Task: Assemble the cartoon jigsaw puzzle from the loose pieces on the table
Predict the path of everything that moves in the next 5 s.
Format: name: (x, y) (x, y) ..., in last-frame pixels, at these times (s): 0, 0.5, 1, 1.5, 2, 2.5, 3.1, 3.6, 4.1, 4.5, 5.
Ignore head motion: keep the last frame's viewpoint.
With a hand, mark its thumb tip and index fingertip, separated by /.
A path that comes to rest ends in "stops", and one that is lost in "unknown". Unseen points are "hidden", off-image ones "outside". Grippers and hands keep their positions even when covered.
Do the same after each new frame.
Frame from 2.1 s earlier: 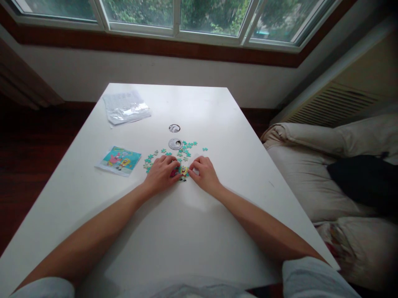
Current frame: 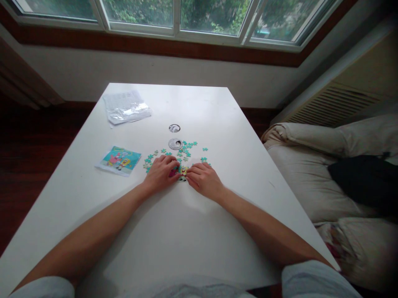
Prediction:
teal jigsaw piece: hidden hidden hidden hidden (188, 163) (187, 172) (187, 172) stops
left hand: (180, 174)/(180, 167) (178, 171)/(180, 167) (181, 168)/(184, 158) (183, 172)/(186, 159) (181, 172)/(185, 169) (176, 175)/(179, 170) (177, 171)/(179, 168) (174, 167)/(177, 166) stops
right hand: (188, 178)/(187, 179) (190, 180)/(187, 181) (188, 175)/(184, 176) (192, 165)/(190, 168) (189, 169)/(189, 161) (189, 175)/(188, 169) (187, 175)/(187, 171) (191, 179)/(189, 176) stops

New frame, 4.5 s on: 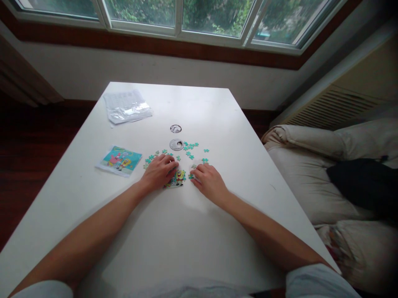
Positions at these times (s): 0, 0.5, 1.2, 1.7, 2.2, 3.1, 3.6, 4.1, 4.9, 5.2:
right hand: (192, 179)/(191, 176) (191, 180)/(189, 176) (189, 176)/(187, 174) (187, 174)/(188, 175) (190, 173)/(189, 174) (189, 182)/(186, 184) (190, 180)/(188, 183) (208, 160)/(205, 160) (208, 162)/(206, 161) (210, 164)/(206, 162)

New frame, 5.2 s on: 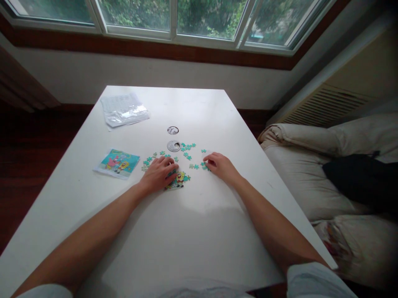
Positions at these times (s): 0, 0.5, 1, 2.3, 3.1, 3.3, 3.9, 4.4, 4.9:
teal jigsaw piece: (203, 164) (201, 162) (201, 162) (189, 175) (188, 173) (188, 173) hidden hidden hidden
left hand: (176, 174)/(179, 169) (177, 174)/(179, 169) (177, 174)/(179, 169) (183, 182)/(185, 174) (179, 175)/(181, 169) (179, 174)/(182, 169) (150, 154)/(149, 147) (156, 182)/(159, 159) (150, 165)/(151, 166)
right hand: (207, 164)/(204, 163) (206, 162)/(204, 162) (203, 164)/(203, 163) (192, 175)/(189, 179) (192, 178)/(186, 178) (192, 179)/(186, 179) (191, 177)/(185, 173) (197, 166)/(197, 153) (196, 154)/(195, 144)

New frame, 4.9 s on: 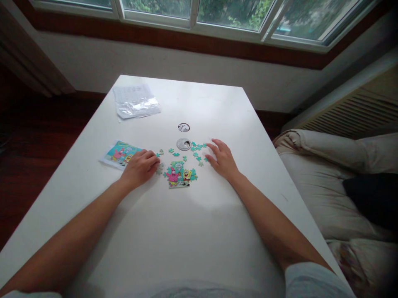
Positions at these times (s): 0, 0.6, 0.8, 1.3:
left hand: (158, 164)/(159, 165) (159, 170)/(160, 170) (161, 171)/(163, 168) (161, 171)/(166, 171)

